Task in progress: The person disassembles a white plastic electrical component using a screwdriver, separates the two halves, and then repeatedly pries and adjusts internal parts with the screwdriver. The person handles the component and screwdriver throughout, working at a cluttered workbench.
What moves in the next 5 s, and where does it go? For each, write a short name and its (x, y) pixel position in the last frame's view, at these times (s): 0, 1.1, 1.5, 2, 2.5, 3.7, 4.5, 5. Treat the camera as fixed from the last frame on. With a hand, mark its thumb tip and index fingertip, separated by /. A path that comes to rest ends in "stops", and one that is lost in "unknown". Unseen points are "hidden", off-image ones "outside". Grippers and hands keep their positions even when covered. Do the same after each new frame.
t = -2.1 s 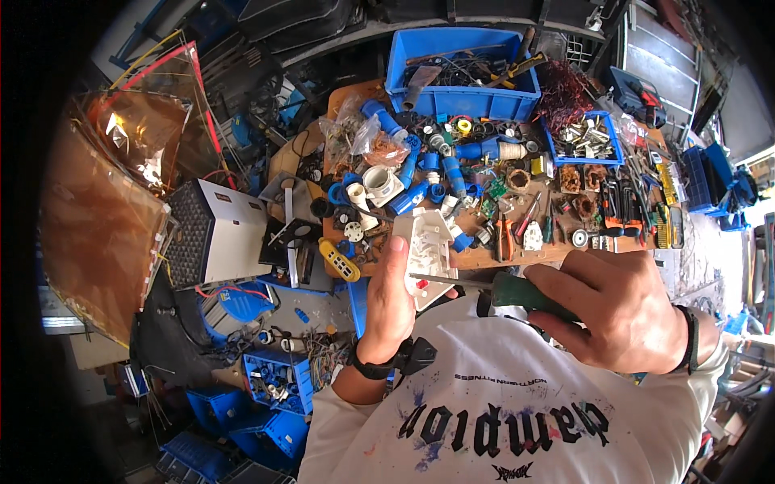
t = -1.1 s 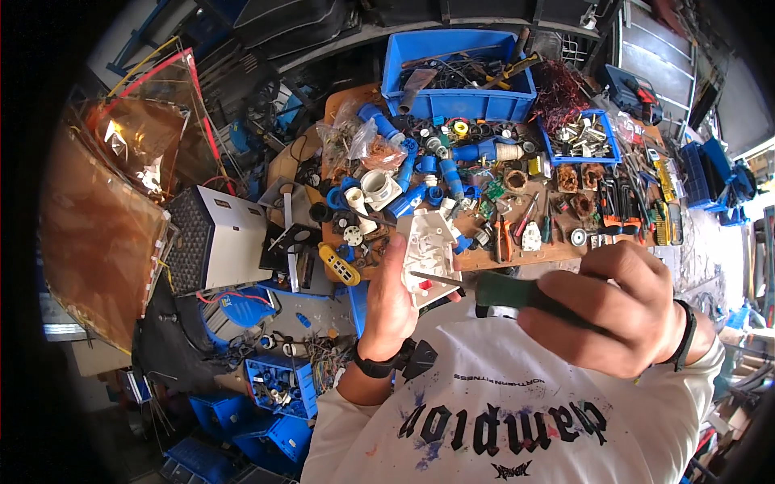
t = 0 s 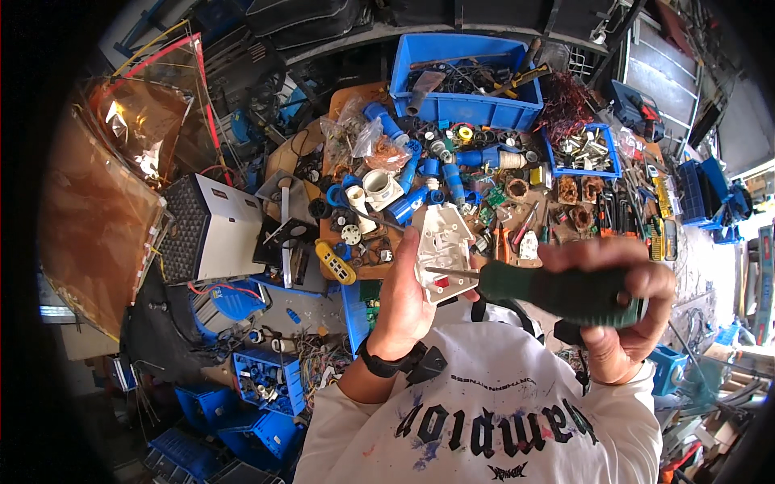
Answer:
white plastic electrical housing: (443, 253) (447, 255) (445, 251) (443, 242) (453, 235) (458, 259) (456, 253) (432, 250)
green-handled screwdriver: (542, 287) (562, 295) (595, 282) (605, 253) (609, 281) (586, 281) (580, 265) (549, 260)
left hand: (404, 229)/(453, 221) (404, 230)/(455, 219) (402, 228)/(453, 216) (394, 216)/(450, 195) (403, 209)/(451, 188) (415, 239)/(458, 211) (413, 233)/(457, 208) (414, 242)/(428, 198)
right hand: (587, 355)/(632, 287) (583, 350)/(659, 265) (608, 334)/(689, 336) (636, 293)/(691, 280) (642, 315)/(694, 306) (610, 332)/(650, 338) (606, 308)/(651, 298) (575, 296)/(596, 246)

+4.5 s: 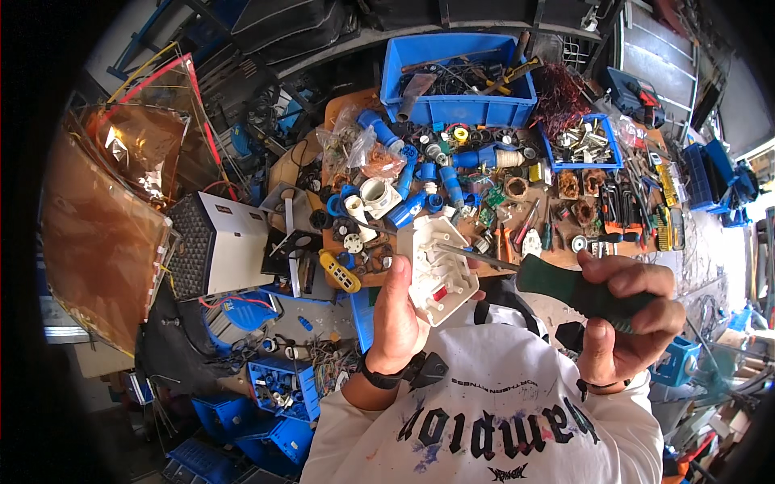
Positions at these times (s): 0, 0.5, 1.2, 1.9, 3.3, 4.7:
white plastic electrical housing: (437, 270) (412, 269) (404, 274) (403, 273) (414, 271) (415, 266)
green-handled screwdriver: (557, 283) (529, 275) (514, 290) (513, 274) (521, 282) (523, 273)
left hand: (391, 255)/(439, 222) (389, 265)/(408, 215) (372, 265)/(403, 224) (373, 261)/(399, 221) (384, 257)/(415, 222) (381, 249)/(412, 216)
right hand: (586, 328)/(637, 316) (558, 311)/(579, 259) (546, 320)/(542, 291) (546, 299)/(540, 265) (549, 310)/(529, 264) (537, 311)/(542, 251)

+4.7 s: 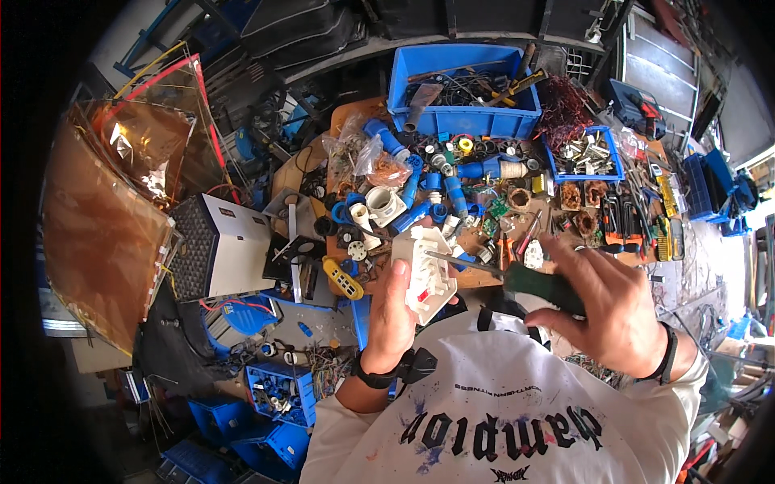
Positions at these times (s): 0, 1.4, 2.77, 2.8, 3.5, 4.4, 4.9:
green-handled screwdriver: (530, 282) (537, 293) (529, 292) (528, 297) (547, 306) (545, 300) (545, 314)
right hand: (543, 318)/(549, 262) (554, 356)/(622, 279) (558, 343)/(559, 326) (561, 345)/(552, 344) (580, 355)/(616, 319) (554, 370)/(620, 284) (552, 386)/(615, 363)

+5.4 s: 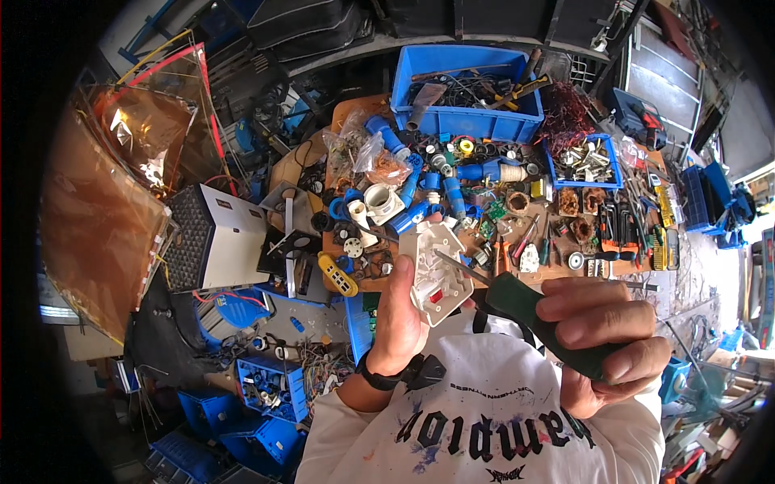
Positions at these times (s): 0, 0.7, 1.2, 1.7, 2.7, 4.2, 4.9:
white plastic electrical housing: (436, 273) (435, 270) (440, 273) (441, 276) (442, 281) (443, 285) (444, 289)
green-handled screwdriver: (539, 313) (550, 299) (560, 300) (558, 303) (561, 312) (561, 315) (554, 340)
right hand: (555, 394)/(613, 367) (569, 369)/(630, 346) (574, 364)/(632, 348) (572, 369)/(630, 354) (575, 377)/(632, 359) (565, 370)/(631, 342) (559, 409)/(624, 404)

